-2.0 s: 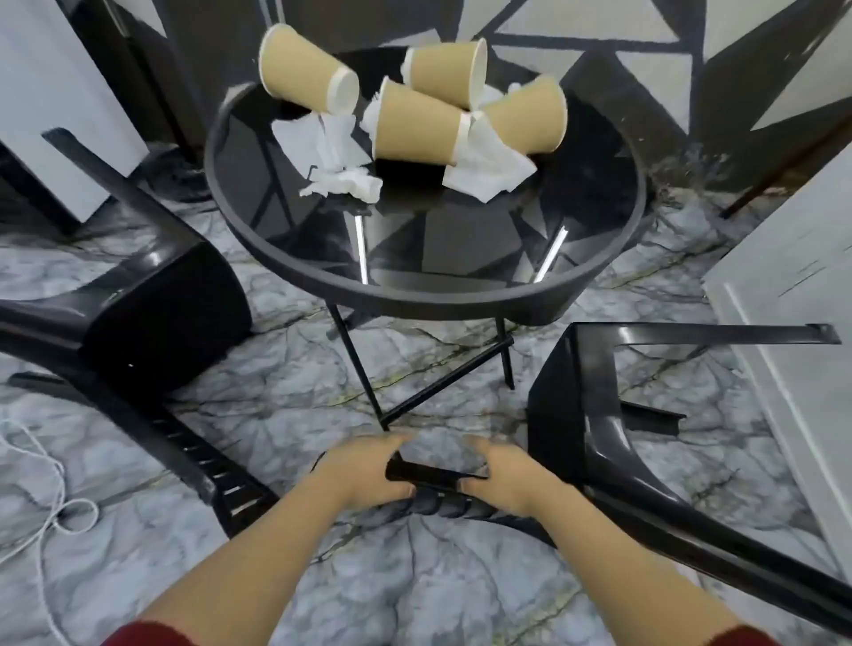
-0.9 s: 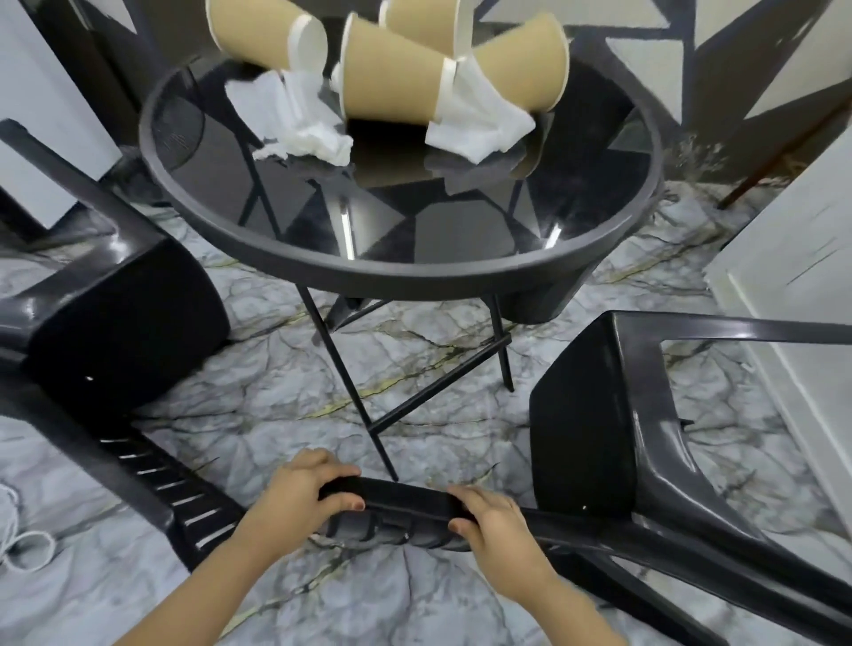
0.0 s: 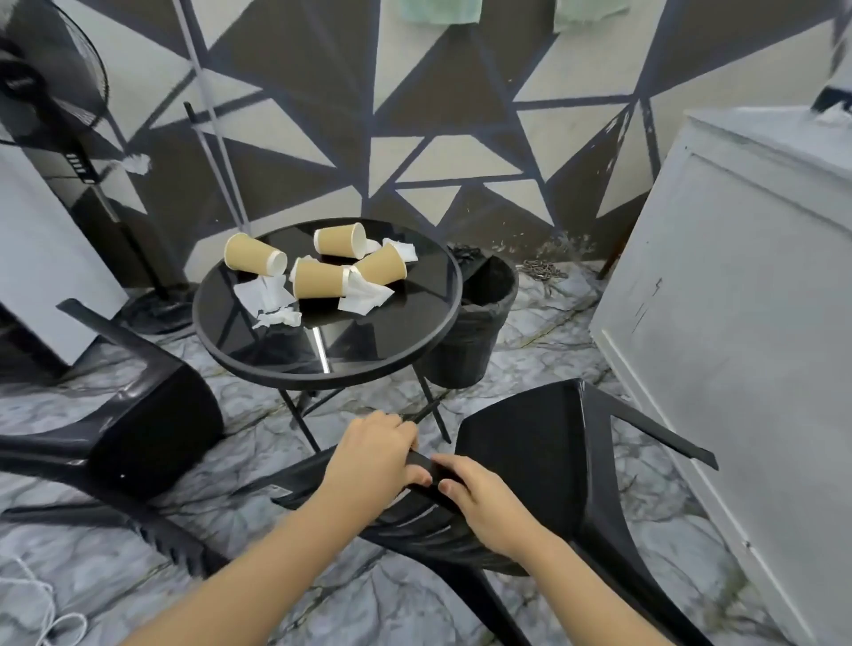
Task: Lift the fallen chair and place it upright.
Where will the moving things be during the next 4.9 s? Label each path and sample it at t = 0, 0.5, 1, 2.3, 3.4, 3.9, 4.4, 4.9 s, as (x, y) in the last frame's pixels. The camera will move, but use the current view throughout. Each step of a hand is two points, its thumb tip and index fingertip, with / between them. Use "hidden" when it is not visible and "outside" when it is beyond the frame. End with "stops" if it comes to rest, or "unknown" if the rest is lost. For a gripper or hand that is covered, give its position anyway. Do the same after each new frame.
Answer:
black plastic chair: (506, 506) (581, 548) (660, 585) (746, 596) (809, 559) (709, 422) (605, 342) (597, 318)
left hand: (435, 467)/(417, 434) (496, 531)/(512, 445) (688, 621)/(686, 485) (600, 521)/(602, 499) (701, 426)/(671, 410) (572, 319)/(565, 320) (507, 281)/(496, 276) (514, 290)/(489, 290)
right hand: (441, 478)/(429, 452) (587, 501)/(567, 481) (694, 523)/(694, 442) outside outside outside (765, 250)/(756, 252) (672, 236)/(678, 224)

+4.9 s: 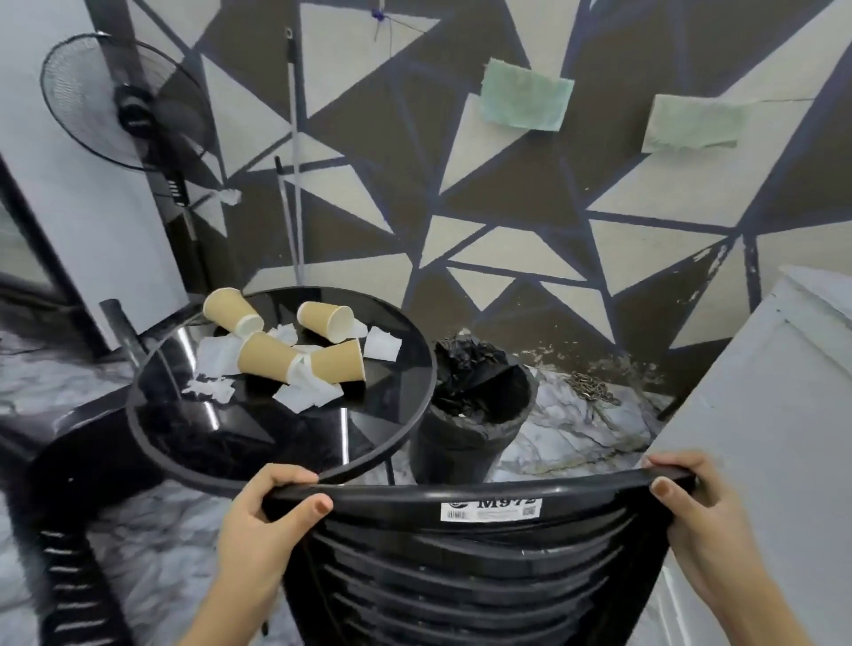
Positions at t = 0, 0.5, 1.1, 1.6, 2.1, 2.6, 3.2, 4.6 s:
black plastic chair: (473, 579) (468, 582) (468, 598) (467, 586) (475, 580) (460, 572) (437, 572) (438, 545)
left hand: (327, 512)/(319, 487) (410, 642)/(380, 617) (443, 636)/(428, 617) outside outside/(563, 622) outside/(503, 632) outside/(506, 644) (550, 605)/(490, 581)
right hand: (640, 483)/(650, 471) (631, 476)/(649, 476) (682, 499)/(683, 495) (657, 457)/(668, 449) (675, 466)/(696, 451) (648, 480)/(678, 467) (648, 445)/(621, 421) (612, 438)/(629, 422)

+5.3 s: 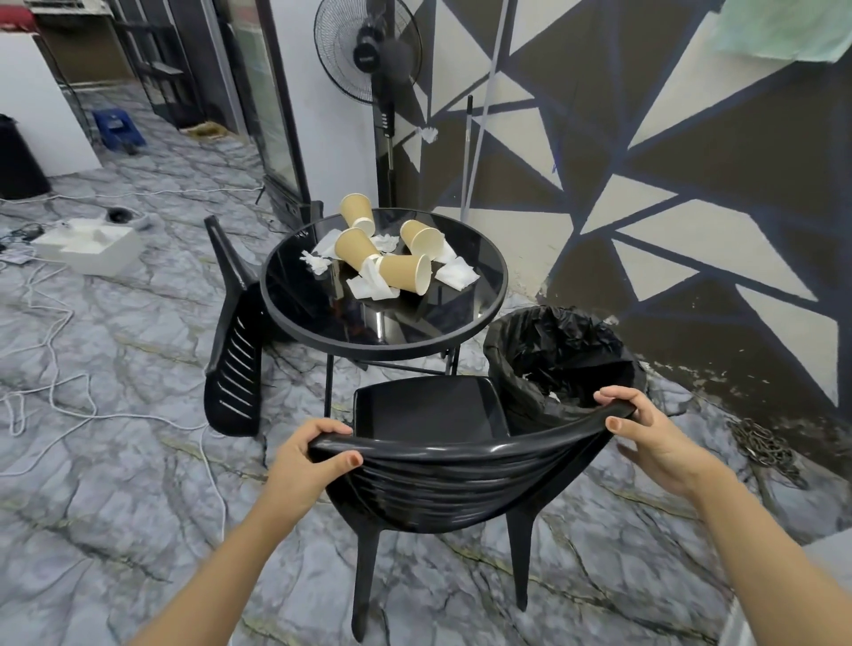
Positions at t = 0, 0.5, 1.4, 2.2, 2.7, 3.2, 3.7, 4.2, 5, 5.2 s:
black plastic chair: (439, 466) (457, 574) stops
left hand: (363, 463)/(354, 434) (244, 466)/(236, 413) outside (55, 391)/(47, 380) (8, 338)/(10, 329) outside (69, 233)/(85, 228) (118, 211)/(143, 210) (150, 244)/(175, 248) (171, 257)/(196, 261)
right hand: (605, 427)/(595, 396) (389, 366)/(403, 318) (42, 541)/(74, 492) (110, 376)/(123, 361) (61, 334)/(80, 323) (59, 300)/(82, 293) (121, 252)/(146, 253) (138, 237)/(171, 241) (138, 279)/(164, 291) (159, 291)/(185, 302)

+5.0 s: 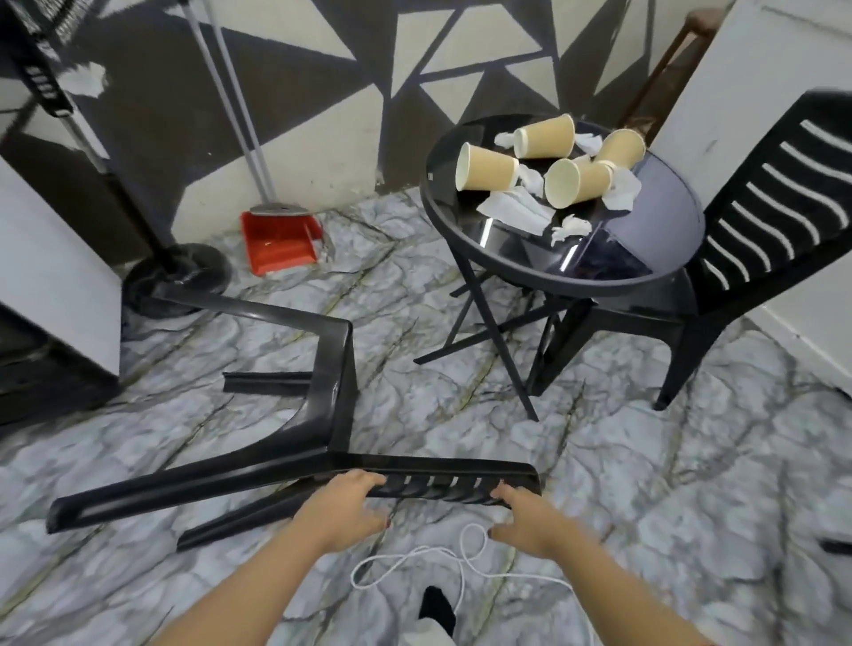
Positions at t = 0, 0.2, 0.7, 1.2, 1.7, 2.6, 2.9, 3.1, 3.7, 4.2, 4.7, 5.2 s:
black plastic chair: (326, 446) (326, 446) (326, 446) (325, 446) (325, 443) (281, 431) (214, 429) (174, 439) (30, 484) outside outside outside
left hand: (392, 511)/(388, 471) (402, 483)/(395, 449) (424, 456)/(416, 442) (459, 468)/(456, 453) (464, 462)/(466, 443) (340, 423)/(346, 385) (175, 420)/(196, 384) (39, 447)/(26, 412) outside outside outside outside
right hand: (485, 527)/(491, 487) (485, 500)/(490, 467) (477, 468)/(480, 448) (477, 464)/(476, 448) (479, 449)/(478, 432) (408, 363)/(423, 346) (162, 400)/(217, 372) outside/(26, 370) outside outside outside outside

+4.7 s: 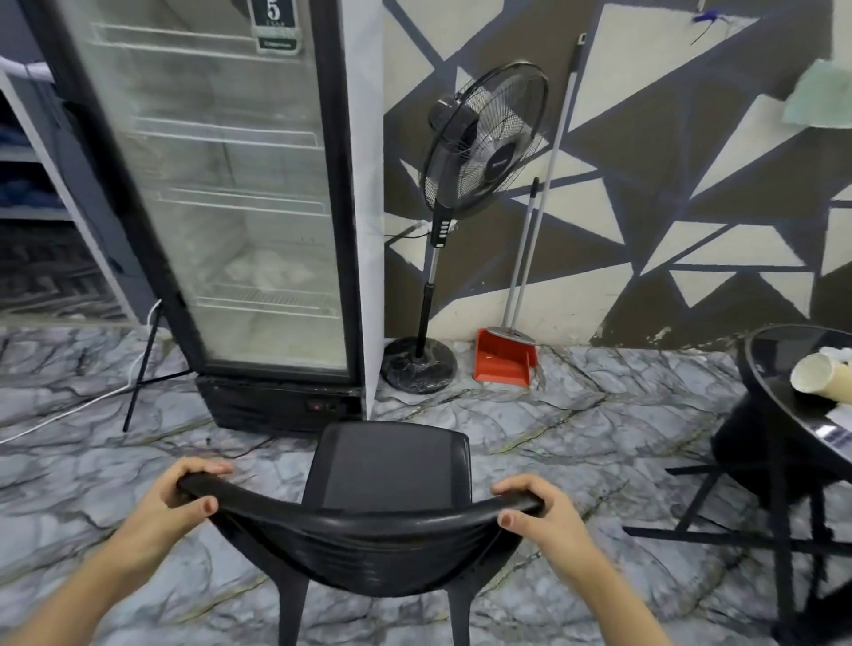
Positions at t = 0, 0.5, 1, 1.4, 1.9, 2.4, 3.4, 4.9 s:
black plastic chair: (383, 526) (388, 522) (541, 479) (595, 424) (528, 369) (522, 327) (687, 306) (654, 291)
left hand: (237, 495)/(228, 478) (231, 512)/(236, 474) (485, 400)/(476, 374) (530, 320)/(514, 311) (462, 280)/(453, 282) (483, 261)/(487, 250) (665, 276)/(672, 284) (637, 268)/(647, 278)
right hand: (500, 527)/(494, 495) (512, 557)/(513, 519) (691, 617)/(709, 586) (768, 461)/(743, 460) (655, 354)/(648, 368) (614, 346)/(633, 369) (745, 382)/(782, 425) (651, 339)/(674, 369)

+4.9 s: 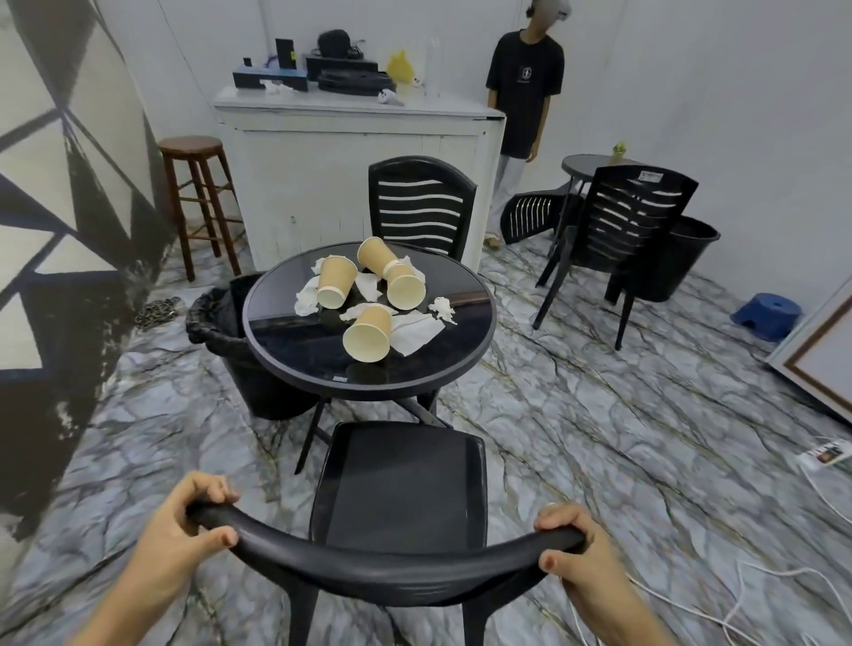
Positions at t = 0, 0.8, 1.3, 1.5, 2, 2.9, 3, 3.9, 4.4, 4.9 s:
black plastic chair: (397, 539) (387, 547) (392, 540) (386, 532) (373, 553) (369, 535) (368, 540) (375, 569) (385, 536) (335, 601)
left hand: (235, 543)/(223, 506) (239, 568)/(227, 524) (254, 553)/(234, 507) (261, 524)/(233, 484) (221, 543)/(213, 494) (212, 535)/(211, 498) (212, 535)/(211, 498) (215, 538)/(214, 497) (168, 532)/(176, 493) outside
right hand: (541, 581)/(542, 537) (551, 566)/(547, 524) (536, 549)/(549, 523) (526, 541)/(542, 518) (500, 550)/(523, 542) (510, 564)/(516, 524) (505, 563)/(517, 525) (511, 562)/(514, 528) (505, 488)/(497, 495) (133, 565)/(104, 565)

